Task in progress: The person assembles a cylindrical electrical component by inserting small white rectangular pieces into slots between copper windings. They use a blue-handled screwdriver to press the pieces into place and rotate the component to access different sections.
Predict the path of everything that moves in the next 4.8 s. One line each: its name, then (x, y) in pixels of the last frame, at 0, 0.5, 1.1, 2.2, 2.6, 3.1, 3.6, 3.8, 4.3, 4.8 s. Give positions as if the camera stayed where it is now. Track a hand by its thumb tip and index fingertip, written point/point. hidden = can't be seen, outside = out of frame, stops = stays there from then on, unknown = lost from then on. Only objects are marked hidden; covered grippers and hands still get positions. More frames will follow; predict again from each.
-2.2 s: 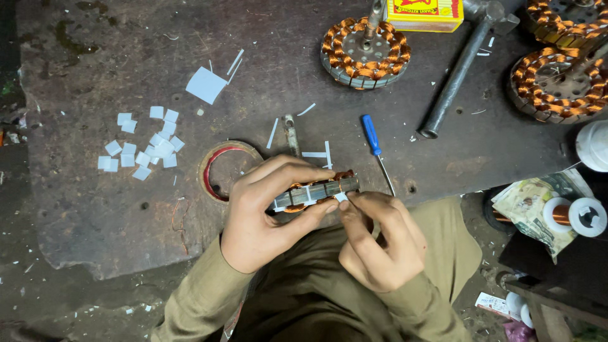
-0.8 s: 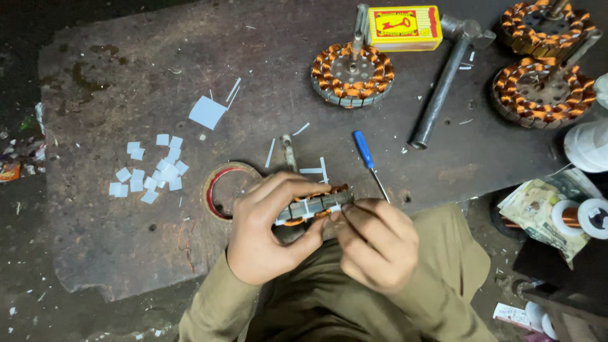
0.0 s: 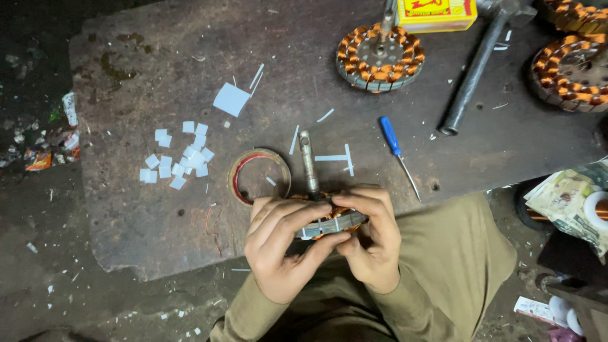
copper-wound stator with white slot inserts: (328, 222) (322, 220) (317, 209) (330, 212) (336, 209) (325, 210) (332, 207) (333, 209) (332, 211) (319, 200)
blue-handled screwdriver: (397, 154) (397, 154) (468, 167) (403, 213) (429, 266) (458, 228) (430, 239) (437, 253) (421, 259) (437, 135)
left hand: (344, 236)/(323, 208) (340, 241)/(314, 208) (331, 224)/(321, 198) (350, 234)/(340, 200) (350, 232)/(345, 197) (339, 226)/(332, 196) (340, 222)/(337, 193) (340, 223)/(336, 193) (338, 222)/(332, 197) (329, 179)/(322, 158)
right hand: (342, 248)/(343, 198) (385, 179)/(401, 157) (453, 177)/(469, 157) (404, 224)/(422, 201) (418, 273)/(463, 279) (468, 242)/(511, 224) (422, 243)/(466, 244) (436, 245)/(479, 248) (406, 262)/(440, 264) (421, 146)/(436, 125)

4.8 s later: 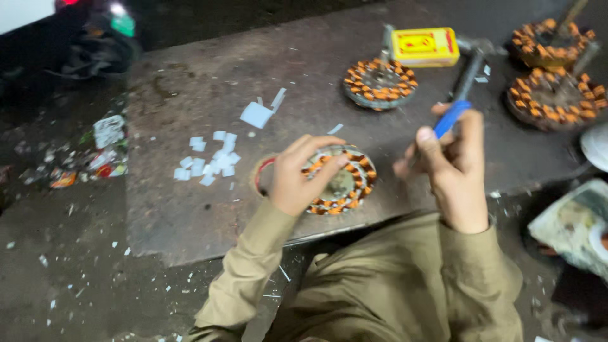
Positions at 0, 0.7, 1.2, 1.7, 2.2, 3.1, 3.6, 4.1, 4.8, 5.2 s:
copper-wound stator with white slot inserts: (337, 180) (338, 183) (338, 183) (338, 183) (338, 183) (336, 179) (339, 183) (345, 189) (352, 190) (352, 190)
blue-handled screwdriver: (437, 133) (396, 155) (403, 155) stops
small white insulation piece: hidden hidden (211, 139) (225, 166) (245, 181) (367, 146) (365, 183) (371, 192) (373, 198) (375, 194)
left hand: (347, 158)/(341, 142) (199, 138)/(189, 126) (214, 151)/(207, 133) (230, 168)/(224, 163) (241, 185)/(243, 172) (330, 169)/(312, 137) (348, 189)/(342, 161) (355, 201)/(350, 169) (361, 199)/(361, 172) (363, 198)/(360, 170)
right hand: (422, 134)/(434, 119) (398, 165)/(409, 155) (397, 188)/(406, 180) (352, 235)/(356, 220) (337, 248)/(332, 230) (382, 157)/(380, 145) (391, 192)/(377, 181) (394, 210)/(384, 192) (393, 222)/(384, 201) (391, 225)/(386, 198)

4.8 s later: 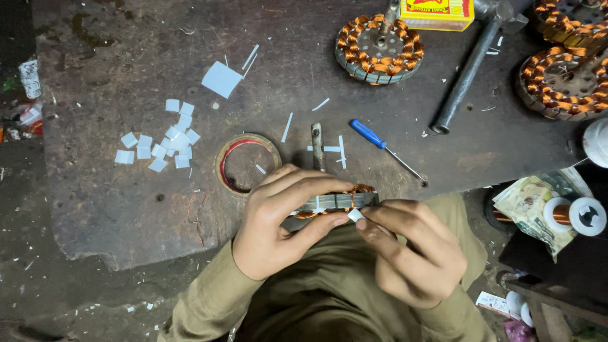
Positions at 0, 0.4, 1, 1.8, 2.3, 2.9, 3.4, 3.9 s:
small white insulation piece: (355, 216) (357, 209) (357, 208) (361, 202) (360, 203) (362, 203) stops
right hand: (376, 244)/(369, 223) (373, 246)/(371, 218) (370, 241)/(371, 216) (371, 231)/(369, 205) (371, 226)/(366, 204) (387, 219)/(375, 201) (389, 221)/(375, 200) (367, 206)/(368, 212)

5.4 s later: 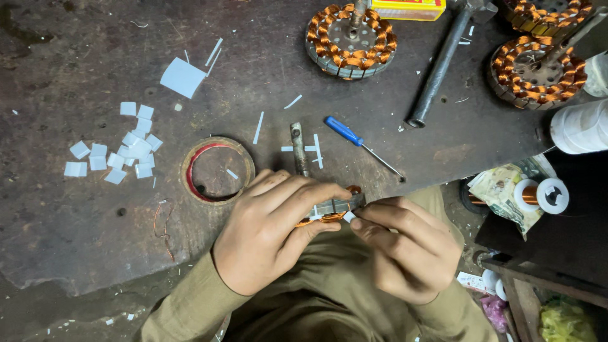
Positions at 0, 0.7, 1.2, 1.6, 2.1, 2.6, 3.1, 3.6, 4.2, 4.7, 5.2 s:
copper-wound stator with white slot inserts: (322, 208) (321, 209) (319, 206) (317, 208) (321, 211) (314, 215) (302, 222) (311, 219) (313, 211) stops
small white insulation piece: (349, 217) (350, 214) (346, 209) (342, 215) (345, 213) (348, 211) (351, 209) (344, 234) (342, 219) stops
left hand: (331, 224)/(337, 191) (334, 226)/(340, 192) (327, 220)/(338, 187) (325, 224)/(329, 191) (332, 227)/(339, 192) (329, 235)/(329, 194) (317, 237)/(315, 203) (324, 236)/(324, 198) (330, 229)/(328, 192) (329, 225)/(327, 190) (328, 227)/(332, 192)
right hand: (373, 242)/(368, 229) (371, 245)/(369, 232) (353, 239)/(350, 213) (360, 239)/(356, 227) (366, 225)/(360, 206) (389, 199)/(394, 184) (371, 217)/(379, 212) (365, 246)/(360, 239) (370, 241)/(360, 230) (361, 241)/(359, 232) (355, 252)/(352, 223)

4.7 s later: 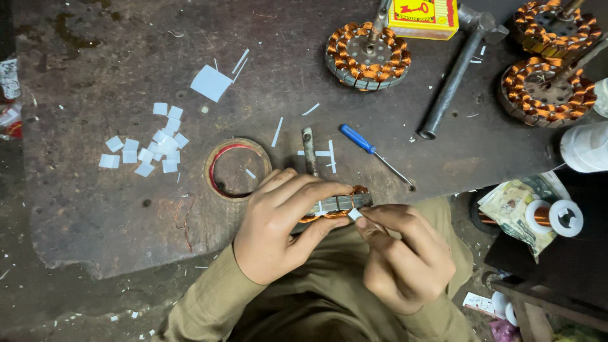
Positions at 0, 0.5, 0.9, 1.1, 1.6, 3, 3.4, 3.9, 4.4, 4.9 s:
copper-wound stator with white slot inserts: (329, 206) (328, 206) (325, 201) (327, 206) (324, 210) (318, 212) (321, 208) (323, 211) (331, 210) (332, 208)
blue-handled screwdriver: (374, 152) (374, 152) (374, 152) (374, 152) (368, 150) (374, 211) (349, 167) (400, 267) (417, 263) (411, 233)
small white insulation piece: (354, 215) (357, 210) (351, 212) (393, 178) (356, 171) stops
left hand: (343, 221)/(342, 187) (342, 222)/(347, 188) (339, 222)/(333, 199) (333, 221)/(324, 190) (334, 225)/(323, 189) (335, 229)/(323, 193) (337, 223)/(319, 191) (340, 234)/(329, 190) (346, 233)/(341, 197) (344, 224)/(339, 194)
right hand: (372, 239)/(371, 229) (367, 249)/(365, 219) (373, 233)/(370, 225) (402, 184)/(407, 178) (364, 155)/(380, 143) (385, 220)/(393, 183) (336, 146)/(340, 144) (404, 306)/(415, 274) (445, 289)/(454, 264) (430, 244)/(446, 233)

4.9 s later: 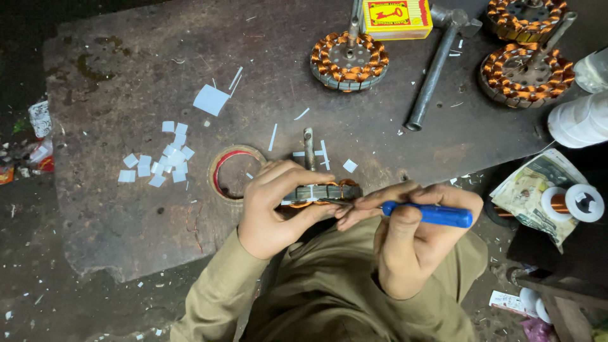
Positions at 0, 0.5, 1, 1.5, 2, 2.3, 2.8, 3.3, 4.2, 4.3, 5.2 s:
copper-wound stator with white slot inserts: (319, 194) (319, 197) (310, 193) (301, 200) (303, 194) (303, 193) (304, 194) (305, 194) (307, 193) stops
blue-handled screwdriver: (389, 209) (395, 214) (415, 144) (371, 136) stops
small white insulation piece: (350, 165) (350, 165) (350, 165) (354, 164) (356, 166) (338, 196) (341, 200) (341, 202) (339, 198) (340, 199) (345, 194)
left hand: (332, 208)/(324, 180) (336, 213)/(322, 183) (315, 206)/(299, 183) (309, 209)/(293, 186) (316, 205)/(297, 181) (318, 203)/(299, 179) (320, 204)/(301, 178) (320, 205)/(301, 178) (324, 204)/(306, 176) stops
right hand: (404, 215)/(421, 206) (421, 204)/(426, 206) (402, 113)/(401, 114) (364, 164)/(363, 149) (367, 176)/(371, 168) (355, 211)/(342, 196) (362, 215)/(348, 202) (365, 214)/(345, 202) (357, 227)/(335, 201) (357, 225)/(336, 201) (358, 220)/(348, 201)

